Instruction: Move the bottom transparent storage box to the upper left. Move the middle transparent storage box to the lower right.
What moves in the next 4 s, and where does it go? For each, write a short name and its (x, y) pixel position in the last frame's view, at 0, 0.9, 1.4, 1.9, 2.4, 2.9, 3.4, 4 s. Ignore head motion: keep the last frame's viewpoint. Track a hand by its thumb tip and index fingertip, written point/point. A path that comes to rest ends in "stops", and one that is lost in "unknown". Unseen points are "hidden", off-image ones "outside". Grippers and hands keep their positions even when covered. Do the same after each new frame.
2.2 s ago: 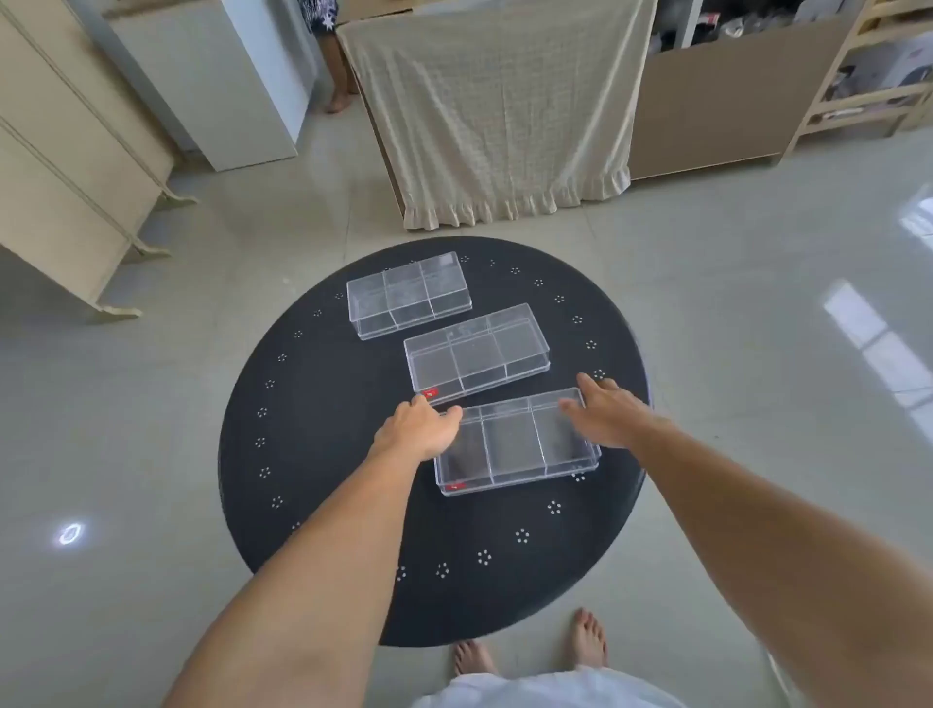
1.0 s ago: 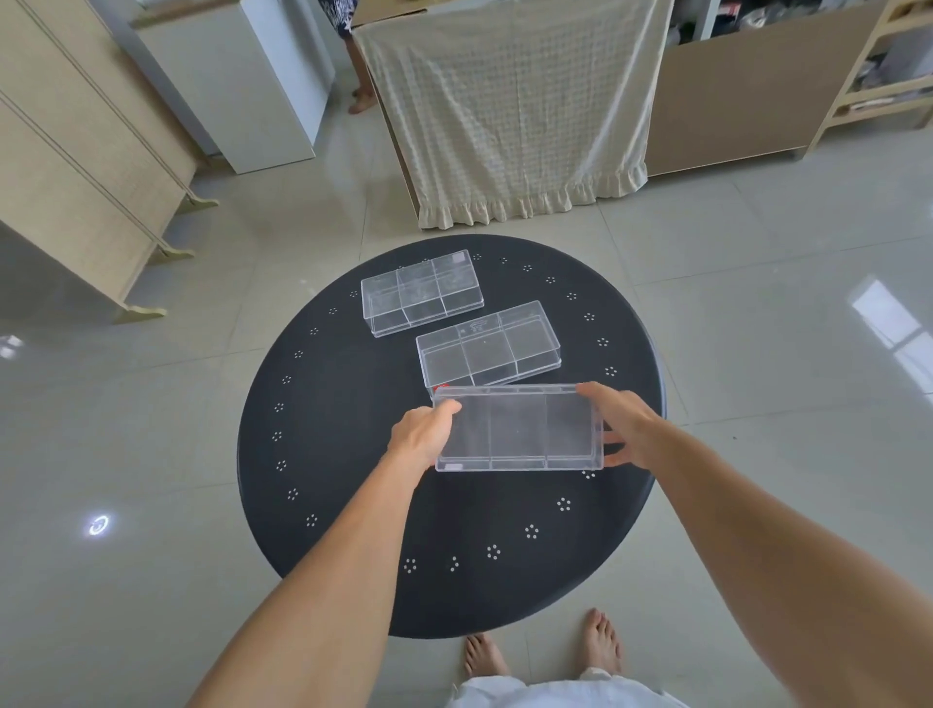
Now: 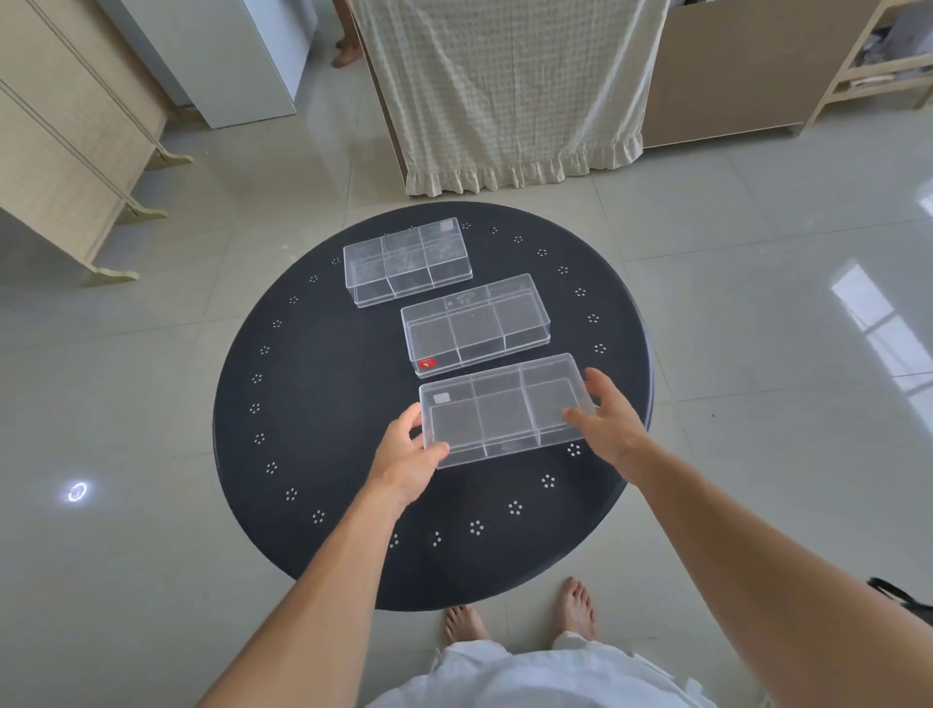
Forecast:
clear three-compartment storage box: (475, 324) (475, 324) (474, 327) (471, 320) (464, 304) (467, 317) (466, 321) (456, 313)
left hand: (444, 447)/(431, 404) (410, 317)/(398, 332) (406, 306)/(410, 330) (398, 275)/(401, 315) (404, 292)/(398, 313) (413, 337)/(403, 320) (420, 343)/(396, 327) (354, 257)/(337, 280)
right hand: (565, 412)/(579, 373) (537, 288)/(561, 276) (517, 272)/(534, 298) (522, 272)/(536, 299) (518, 285)/(529, 286) (527, 311)/(534, 296) (523, 320)/(528, 294) (474, 237)/(491, 237)

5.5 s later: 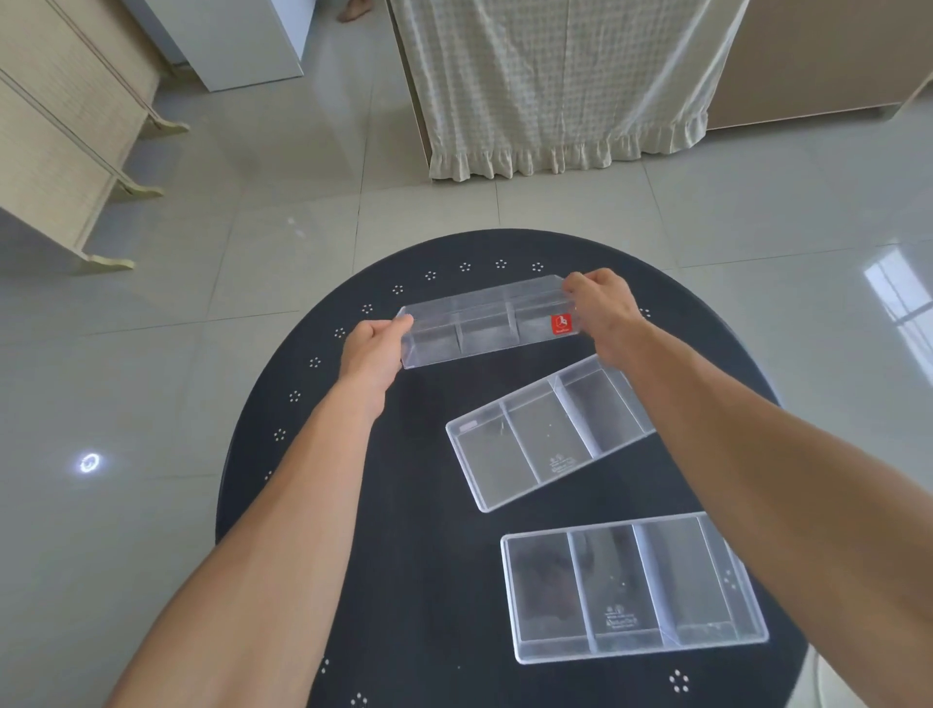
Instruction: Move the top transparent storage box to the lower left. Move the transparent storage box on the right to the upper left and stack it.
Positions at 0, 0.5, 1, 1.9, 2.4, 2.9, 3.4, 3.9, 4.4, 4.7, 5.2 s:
clear three-compartment storage box: (553, 431) (553, 431) (553, 431) (553, 431) (553, 431) (553, 431) (553, 431) (559, 442) (485, 468) (404, 500) (308, 508)
clear three-compartment storage box: (487, 321) (480, 333) (481, 332) (353, 384) (314, 400) (313, 401) (302, 402) stops
left hand: (408, 317)/(403, 331) (422, 375)/(405, 333) (430, 364)/(392, 322) (286, 426)/(260, 388) (243, 445)/(213, 413) (245, 426)/(199, 406) (365, 428)/(315, 401) (489, 479)/(449, 447) (410, 503)/(381, 464) (327, 533)/(306, 494) (220, 524)/(222, 510)
right hand: (568, 284)/(570, 287) (553, 332)/(555, 299) (539, 333)/(549, 281) (406, 397)/(412, 335) (358, 415)/(368, 353) (382, 400)/(410, 331) (541, 394)/(564, 328) (634, 438)/(626, 398) (555, 471)/(557, 413) (471, 505)/(477, 437) (378, 496)/(388, 449)

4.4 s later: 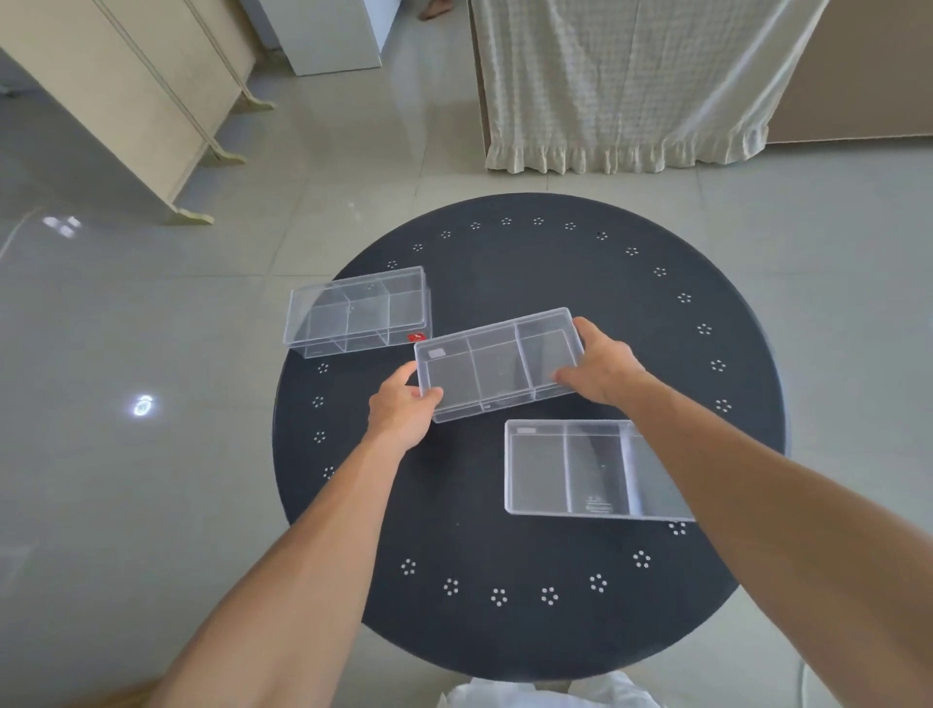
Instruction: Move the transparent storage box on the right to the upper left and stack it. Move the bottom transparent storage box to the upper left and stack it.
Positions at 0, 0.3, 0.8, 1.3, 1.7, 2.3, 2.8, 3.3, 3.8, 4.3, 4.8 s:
clear three-compartment storage box: (604, 469) (604, 469) (604, 469) (604, 469) (604, 469) (604, 469) (604, 469) (601, 472) (542, 470) (397, 469) (347, 454)
clear three-compartment storage box: (500, 365) (430, 382) (354, 380) (350, 371) stops
left hand: (436, 385)/(415, 357) (366, 400)/(352, 373) (284, 384)/(285, 378) (280, 350)/(279, 335) (282, 349)/(277, 337) (280, 347)/(260, 337) (444, 380)/(422, 347) (521, 445)/(509, 419) (461, 451)/(453, 427) (318, 454)/(311, 437) (271, 435)/(259, 416)
right hand: (558, 373)/(567, 333) (484, 392)/(497, 344) (410, 377)/(422, 347) (411, 352)/(410, 324) (412, 349)/(393, 322) (439, 343)/(457, 312) (571, 376)/(586, 342) (680, 455)/(693, 411) (616, 449)/(631, 423) (461, 442)/(476, 413) (406, 438)/(424, 430)

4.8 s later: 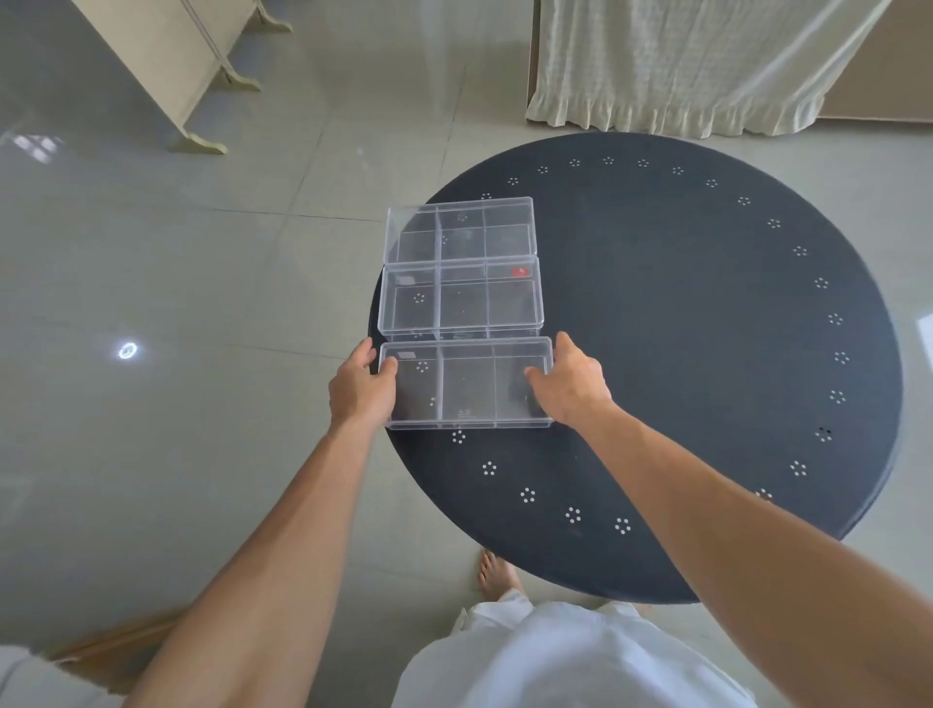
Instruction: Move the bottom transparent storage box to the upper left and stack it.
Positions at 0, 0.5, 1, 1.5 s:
right hand: (535, 369)/(549, 363) (525, 361)/(532, 343) (531, 357)/(529, 333) (532, 355)/(530, 331)

